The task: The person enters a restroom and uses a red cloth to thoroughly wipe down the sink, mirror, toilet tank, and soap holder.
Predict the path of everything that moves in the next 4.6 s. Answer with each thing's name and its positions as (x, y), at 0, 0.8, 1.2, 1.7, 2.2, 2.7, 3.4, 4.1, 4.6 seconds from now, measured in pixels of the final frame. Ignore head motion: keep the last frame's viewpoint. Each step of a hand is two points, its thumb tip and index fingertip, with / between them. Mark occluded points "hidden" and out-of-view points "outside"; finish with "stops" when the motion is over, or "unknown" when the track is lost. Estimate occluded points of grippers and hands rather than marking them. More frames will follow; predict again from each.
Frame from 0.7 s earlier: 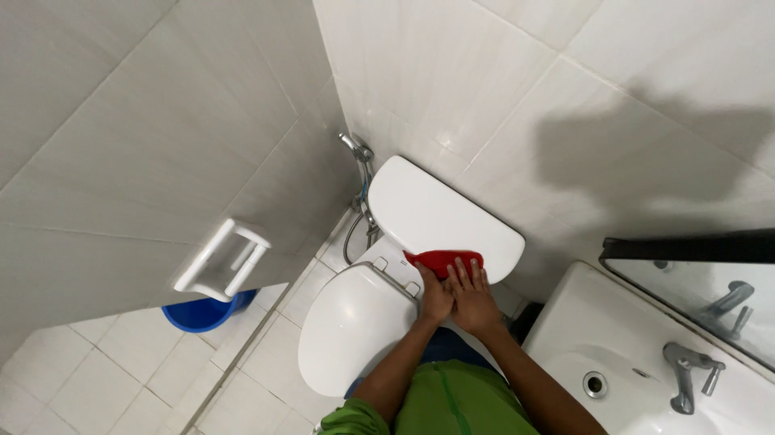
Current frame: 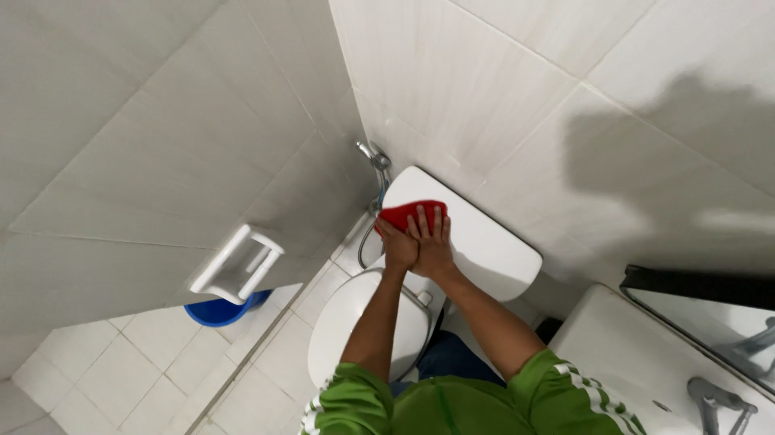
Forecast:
red cloth: (412, 217) (492, 251) (465, 218) (440, 241) (489, 240) (416, 212) (254, 285) (248, 271) (243, 260)
left hand: (409, 226)/(379, 215) (501, 281)/(513, 253) (471, 241)/(470, 211) (457, 270)/(449, 240) (500, 269)/(503, 237) (433, 231)/(421, 209) (267, 296)/(246, 285) (283, 265)/(276, 255) (257, 293)/(244, 271)
right hand: (409, 265)/(409, 216) (482, 308)/(503, 270) (457, 267)/(474, 228) (446, 297)/(449, 263) (492, 281)/(499, 270) (438, 244)/(433, 222) (277, 285)/(265, 276) (277, 253)/(275, 251) (275, 272)/(254, 258)

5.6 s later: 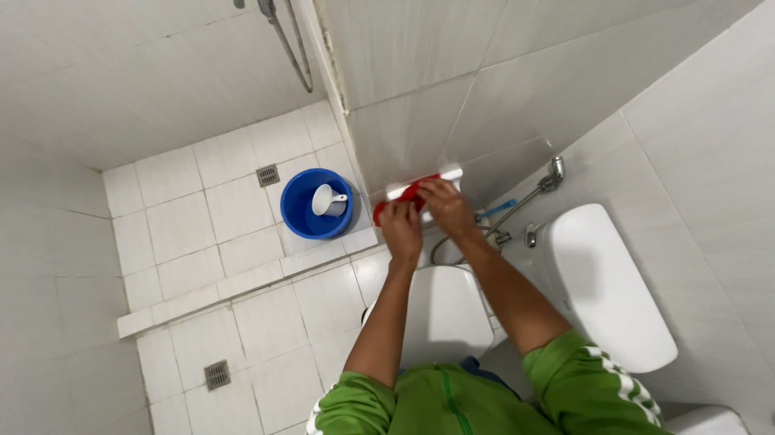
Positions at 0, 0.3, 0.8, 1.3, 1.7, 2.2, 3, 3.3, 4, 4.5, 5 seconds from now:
red cloth: (408, 196) (433, 187) (437, 201) (388, 226) (387, 220) (384, 221) (375, 211) (375, 214) (404, 241) (399, 262) (428, 283)
left hand: (413, 204)/(411, 202) (443, 209)/(441, 194) (419, 216)/(419, 204) (371, 250)/(374, 236) (397, 225)/(382, 222) (401, 218)/(388, 215) (399, 199)/(394, 205) (404, 207)/(400, 221) (414, 237)/(410, 252) (395, 255)/(383, 254) (417, 279)/(409, 278)
right hand: (426, 193)/(415, 187) (458, 179)/(449, 179) (447, 208)/(453, 203) (410, 217)/(407, 209) (396, 218)/(396, 211) (392, 224)/(395, 217) (394, 210)/(393, 211) (394, 216)/(392, 220) (413, 233)/(409, 226) (420, 245)/(415, 246) (454, 278)/(449, 278)

